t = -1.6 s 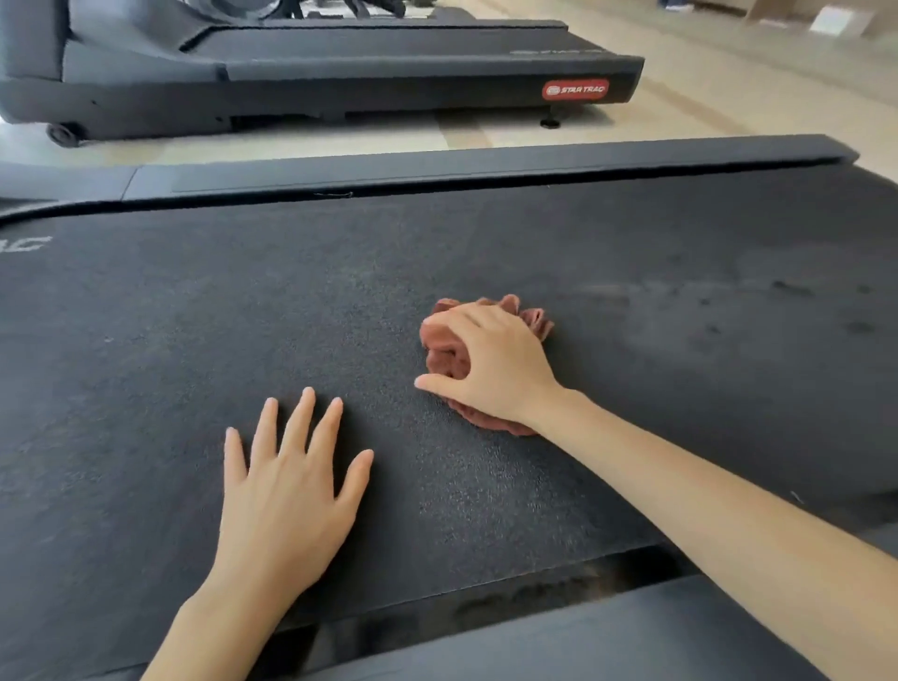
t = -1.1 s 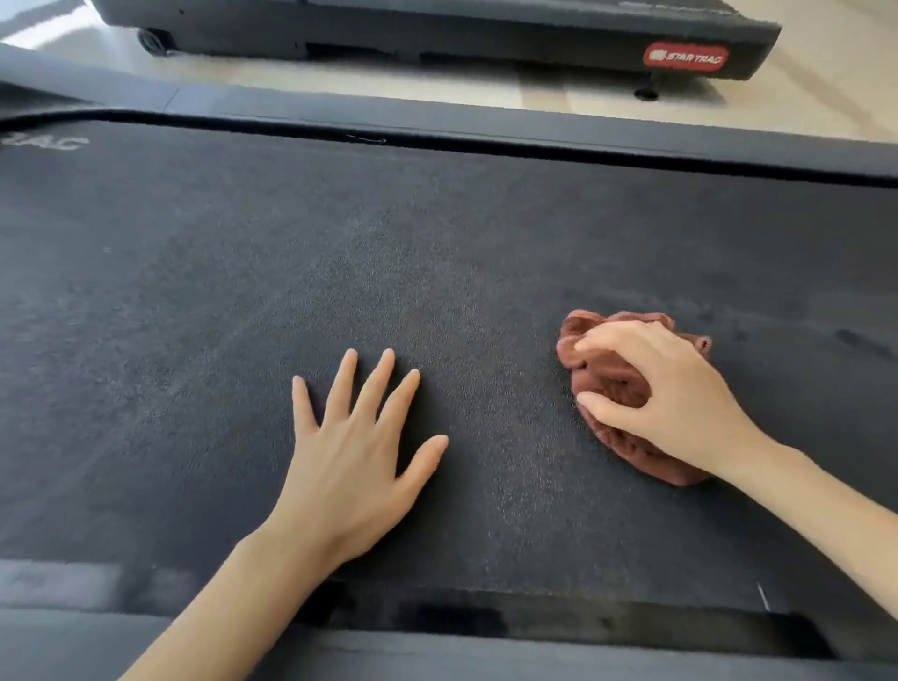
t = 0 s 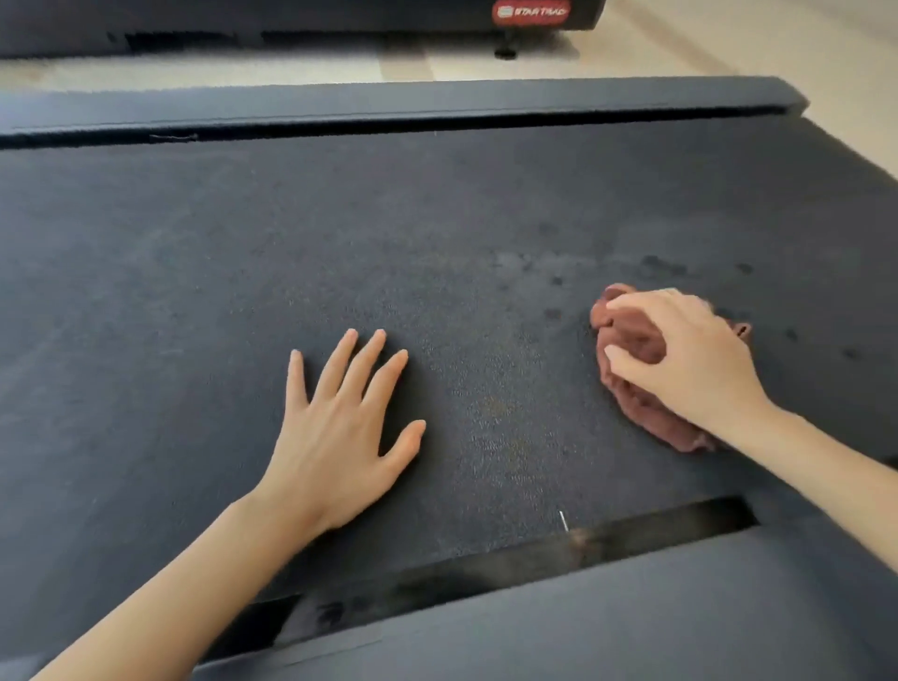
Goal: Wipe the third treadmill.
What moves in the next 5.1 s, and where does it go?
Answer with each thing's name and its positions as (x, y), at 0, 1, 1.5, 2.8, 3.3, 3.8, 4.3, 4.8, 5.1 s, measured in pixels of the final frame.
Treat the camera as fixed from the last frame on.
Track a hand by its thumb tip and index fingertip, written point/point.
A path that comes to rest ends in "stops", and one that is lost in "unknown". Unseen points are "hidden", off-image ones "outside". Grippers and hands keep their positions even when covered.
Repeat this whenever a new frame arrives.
reddish-brown towel: (659, 365) (736, 434) (527, 295) (637, 440) (648, 334) (638, 238) (767, 331) (699, 220) (811, 331)
left hand: (421, 419)/(403, 350) (410, 429)/(397, 360) (432, 398)/(411, 342) (484, 331)/(456, 283) (570, 318)/(538, 264) (610, 322)/(558, 271) (666, 293)/(621, 251) (670, 285)/(645, 247) (679, 288)/(642, 250)
right hand: (607, 350)/(606, 316) (679, 397)/(685, 362) (481, 284)/(483, 259) (585, 418)/(592, 374) (601, 308)/(602, 281) (599, 220)/(602, 199) (730, 318)/(706, 291) (665, 201)/(667, 183) (768, 324)/(756, 297)

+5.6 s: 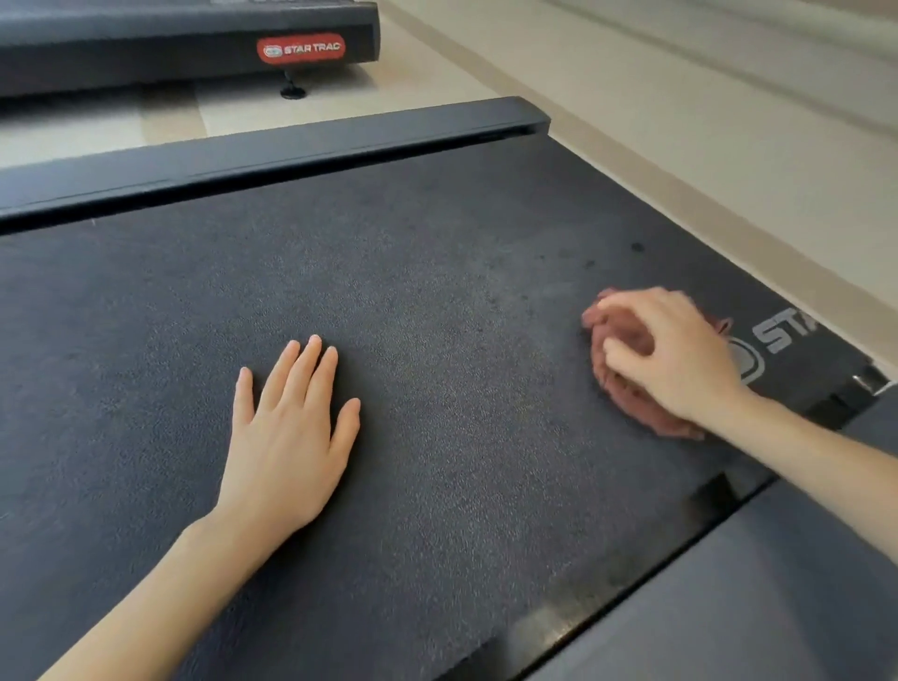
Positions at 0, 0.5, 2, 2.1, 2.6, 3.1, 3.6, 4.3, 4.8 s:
reddish-brown towel: (648, 362) (667, 457) (539, 391) (612, 345) (483, 307) (603, 253) (561, 297) (545, 404) (605, 618)
left hand: (352, 396)/(329, 340) (380, 393)/(345, 344) (397, 377)/(376, 318) (381, 381)/(371, 320) (384, 378)/(370, 318) (386, 383)/(376, 334) (384, 384)/(375, 329) (388, 381)/(375, 331) (421, 427)/(422, 369)
right hand: (604, 338)/(591, 316) (633, 468)/(607, 415) (509, 417)/(473, 362) (574, 356)/(549, 299) (441, 310)/(433, 259) (561, 232)/(572, 208) (522, 289)/(509, 252) (497, 406)/(496, 350) (556, 641)/(534, 530)

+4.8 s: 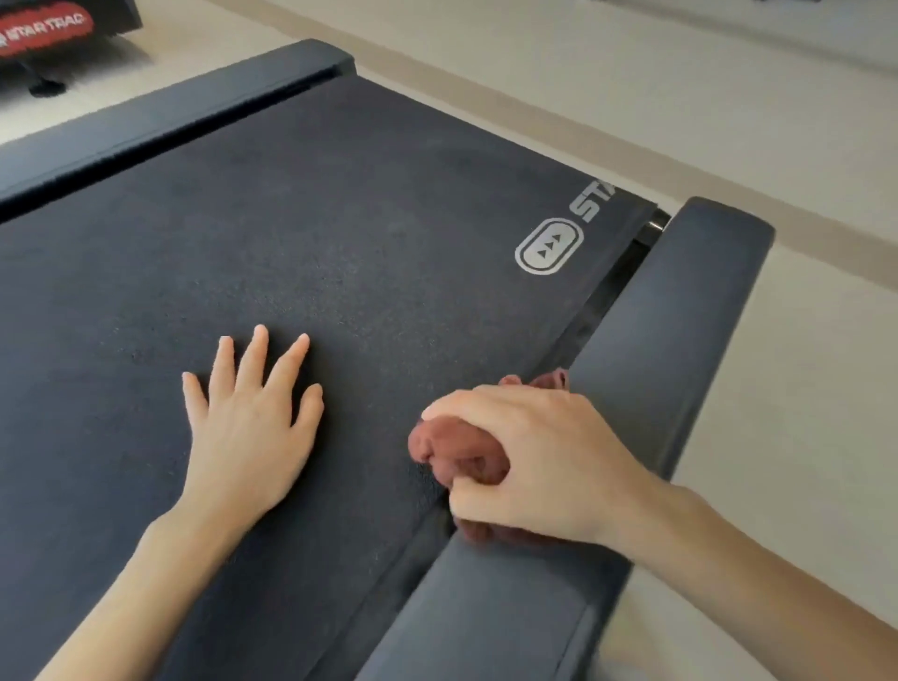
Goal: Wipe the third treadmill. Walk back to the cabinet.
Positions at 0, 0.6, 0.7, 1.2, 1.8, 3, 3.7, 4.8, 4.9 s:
reddish-brown towel: (485, 458) (575, 507) (635, 421) (801, 306) outside outside hidden hidden hidden
left hand: (311, 386)/(295, 335) (447, 417)/(450, 356) (453, 426)/(456, 361) (717, 420)/(698, 326) (755, 314)/(761, 229) outside unknown
right hand: (451, 489)/(419, 420) (561, 562)/(509, 487) (605, 442)/(567, 390) (769, 288)/(758, 251) outside outside unknown

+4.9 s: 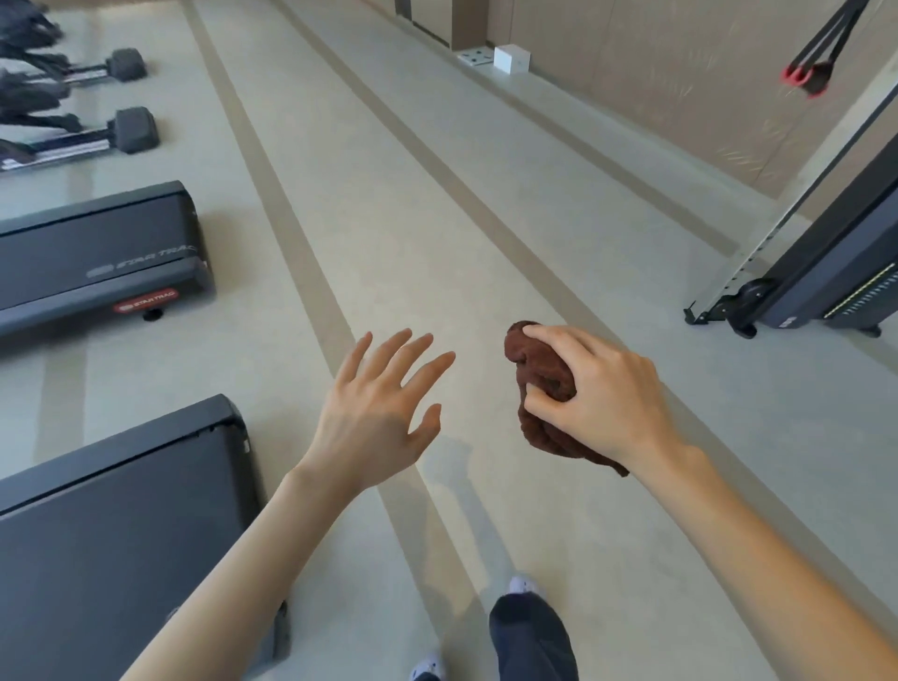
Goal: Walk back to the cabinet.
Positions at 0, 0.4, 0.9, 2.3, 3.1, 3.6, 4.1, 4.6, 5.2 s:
reddish-brown towel: (556, 396) (591, 258) (523, 186) (470, 24) (415, 4) outside outside outside outside
left hand: (433, 401)/(442, 361) (492, 262)/(486, 239) (454, 199)/(447, 188) (427, 23)/(424, 25) outside outside outside outside outside
right hand: (532, 386)/(525, 334) (573, 255)/(563, 221) (508, 186)/(496, 162) (462, 19)/(456, 10) (408, 2)/outside outside outside outside outside

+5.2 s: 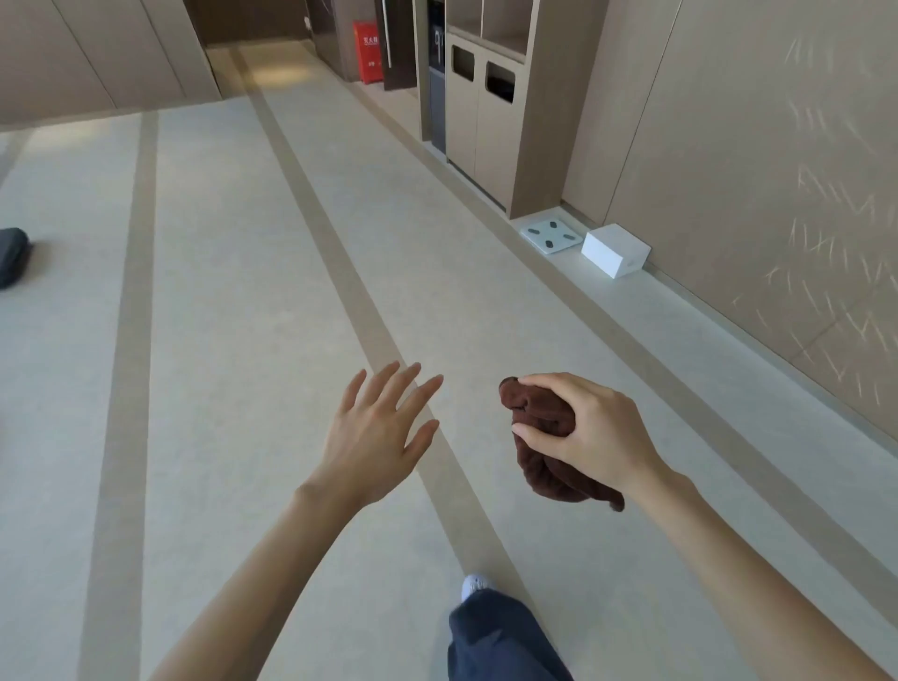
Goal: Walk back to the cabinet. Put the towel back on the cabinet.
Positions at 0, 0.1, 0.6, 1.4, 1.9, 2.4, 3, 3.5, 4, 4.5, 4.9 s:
reddish-brown towel: (550, 441) (546, 372) (491, 247) (408, 141) (390, 87) (382, 67) (392, 39) (438, 23) (465, 29) (490, 23) (507, 29)
left hand: (430, 418)/(434, 373) (437, 354)/(439, 318) (420, 245)/(420, 223) (359, 144)/(361, 130) (357, 90)/(358, 80) (354, 72)/(358, 65) (372, 41)/(377, 42) (413, 18)/(417, 22) (445, 27)/(452, 24) (470, 23)/(477, 21) (490, 26)/(497, 23)
right hand: (516, 429)/(518, 384) (515, 361)/(518, 323) (469, 242)/(472, 219) (394, 137)/(399, 124) (379, 83)/(384, 72) (372, 65)/(377, 56) (385, 33)/(392, 30) (431, 18)/(437, 13) (459, 25)/(466, 21) (487, 18)/(494, 16) (503, 23)/(510, 21)

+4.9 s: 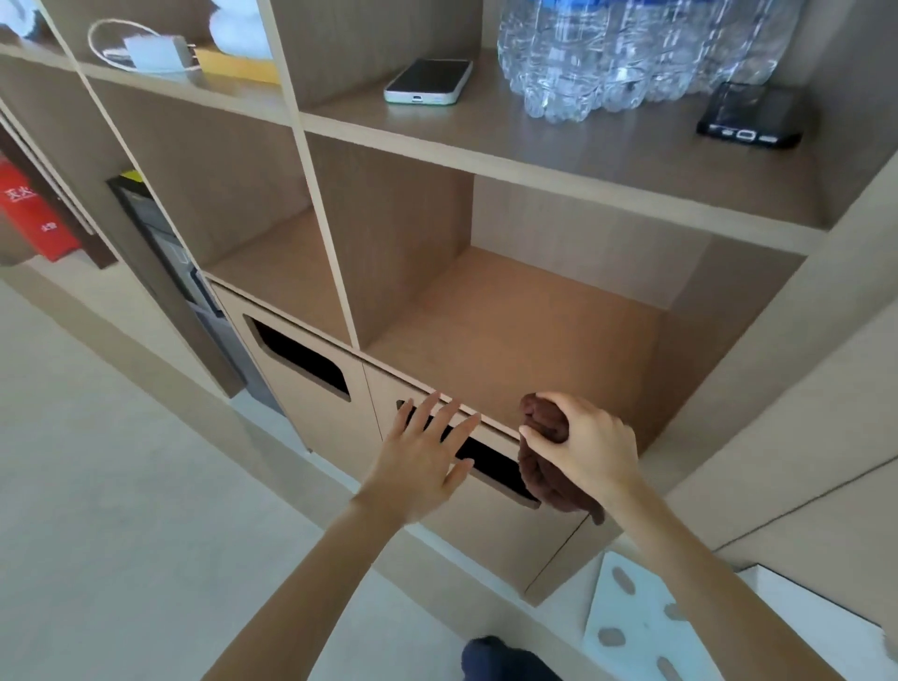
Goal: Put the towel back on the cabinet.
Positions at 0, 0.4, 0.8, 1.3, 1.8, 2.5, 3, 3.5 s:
reddish-brown towel: (553, 458) (531, 395) (526, 393) (527, 407) (537, 395) (528, 383) (526, 391) (542, 385)
left hand: (471, 457)/(477, 413) (477, 406)/(484, 371) (475, 385)/(485, 358) (504, 389)/(508, 365) (510, 362)/(509, 347) (502, 398)/(528, 375) (501, 407)/(526, 366) (505, 395)/(529, 380)
right hand: (520, 431)/(534, 401) (527, 371)/(543, 354) (512, 411)/(530, 388) (531, 383)/(537, 365) (558, 384)/(569, 363) (575, 402)/(571, 399) (522, 406)/(540, 379) (531, 420)/(537, 397)

